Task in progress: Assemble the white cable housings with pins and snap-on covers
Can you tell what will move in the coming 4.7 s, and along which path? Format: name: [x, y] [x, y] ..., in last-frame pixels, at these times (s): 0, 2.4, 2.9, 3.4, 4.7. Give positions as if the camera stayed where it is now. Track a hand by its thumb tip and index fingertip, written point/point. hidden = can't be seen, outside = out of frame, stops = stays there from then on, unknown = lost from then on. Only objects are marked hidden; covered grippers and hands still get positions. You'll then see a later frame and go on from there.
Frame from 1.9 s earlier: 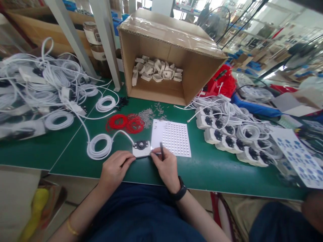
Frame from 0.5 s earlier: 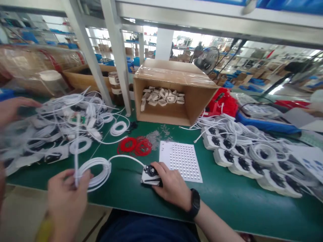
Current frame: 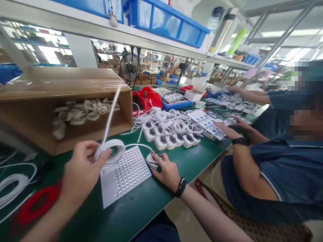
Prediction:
black tweezers: [154, 163] [59, 195] [22, 235] hidden [78, 220]
right hand: [153, 172]/[152, 156] [28, 228]/[49, 187] outside unknown

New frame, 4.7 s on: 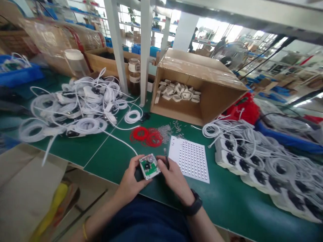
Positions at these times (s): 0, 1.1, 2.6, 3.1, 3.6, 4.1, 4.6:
white housing with coiled cable: [149, 167] [158, 168] hidden [157, 166] [158, 168] stops
black tweezers: [167, 163] hidden [150, 128] [173, 110] [192, 140] [175, 145] [182, 131]
thin red gasket ring: hidden hidden hidden [167, 127] [179, 157] [174, 158] [179, 143]
left hand: [151, 178]/[145, 156] [156, 176]/[158, 159] unknown
right hand: [157, 159]/[152, 162] [160, 165]/[155, 163] [147, 131]/[148, 134] [160, 120]/[165, 122] [188, 144]/[187, 144] [177, 150]/[178, 151] [181, 136]/[183, 138]

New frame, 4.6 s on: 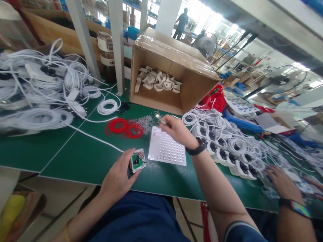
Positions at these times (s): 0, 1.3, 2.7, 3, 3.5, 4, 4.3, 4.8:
white housing with coiled cable: [138, 161] [134, 153] [136, 159] [136, 161] [134, 157] stops
black tweezers: [161, 120] [131, 160] [125, 150] [121, 163] [150, 159] [142, 147] [145, 145] [141, 137]
thin red gasket ring: [158, 133] hidden hidden hidden [134, 158] stops
left hand: [137, 168]/[134, 149] [137, 164]/[134, 146] [137, 168]/[128, 147] [136, 168]/[126, 143] [135, 169]/[132, 149] [135, 169]/[133, 151] [135, 170]/[133, 150] [134, 169]/[128, 147]
right hand: [161, 125]/[163, 128] [138, 162]/[136, 164] [130, 150]/[126, 150] [131, 155]/[127, 156] [143, 161]/[140, 166] [136, 154]/[133, 157] [138, 153]/[137, 154] [136, 146]/[136, 148]

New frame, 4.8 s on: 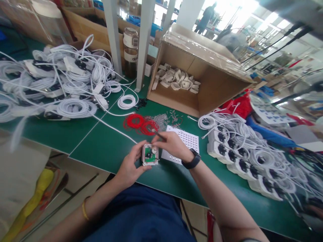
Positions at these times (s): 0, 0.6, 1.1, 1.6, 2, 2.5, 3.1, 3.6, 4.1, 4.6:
white housing with coiled cable: [150, 155] [151, 156] [151, 156] [151, 157] [153, 156] [154, 155] [155, 156] [157, 157] stops
black tweezers: [159, 135] [145, 141] [146, 135] [162, 141] [163, 142] [166, 147] [166, 154] [170, 154] [142, 99] [167, 111]
left hand: [150, 166]/[146, 144] [151, 166]/[144, 146] [150, 166]/[147, 148] [149, 166]/[148, 150] [150, 164]/[147, 147] [150, 154]/[149, 145] [151, 164]/[150, 142] [150, 165]/[151, 143] [151, 164]/[154, 144] [153, 164]/[154, 143]
right hand: [154, 144]/[153, 145] [150, 143]/[153, 145] [149, 142]/[153, 143] [157, 145]/[156, 148] [159, 144]/[159, 155] [161, 150]/[156, 153] [158, 165]/[155, 152] [165, 160]/[161, 153] [143, 107]/[143, 103] [160, 119]/[157, 118]

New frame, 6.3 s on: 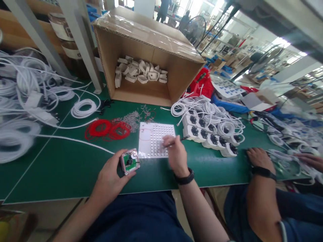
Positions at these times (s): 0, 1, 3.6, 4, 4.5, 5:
white housing with coiled cable: [130, 161] [135, 158] [133, 154] stops
black tweezers: [169, 145] [171, 136] stops
left hand: [131, 169]/[126, 150] [136, 165]/[133, 148] [136, 163]/[129, 145] stops
right hand: [176, 136]/[167, 145] [161, 132]/[161, 135] [174, 133]/[173, 133] [161, 132]/[162, 135] [160, 133]/[161, 136] [162, 133]/[165, 134]

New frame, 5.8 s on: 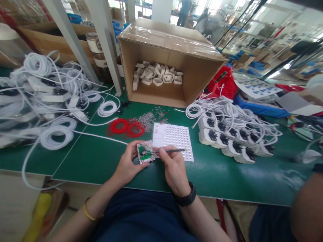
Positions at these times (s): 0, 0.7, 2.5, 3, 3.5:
black tweezers: [172, 151] [172, 151] [186, 88] [180, 104] [175, 120]
left hand: [149, 164]/[142, 144] [149, 163]/[142, 143] [146, 161]/[149, 153] unknown
right hand: [160, 149]/[162, 151] [221, 139]/[211, 139] [177, 91]/[172, 93] [155, 83]/[158, 84] [171, 121]/[173, 129]

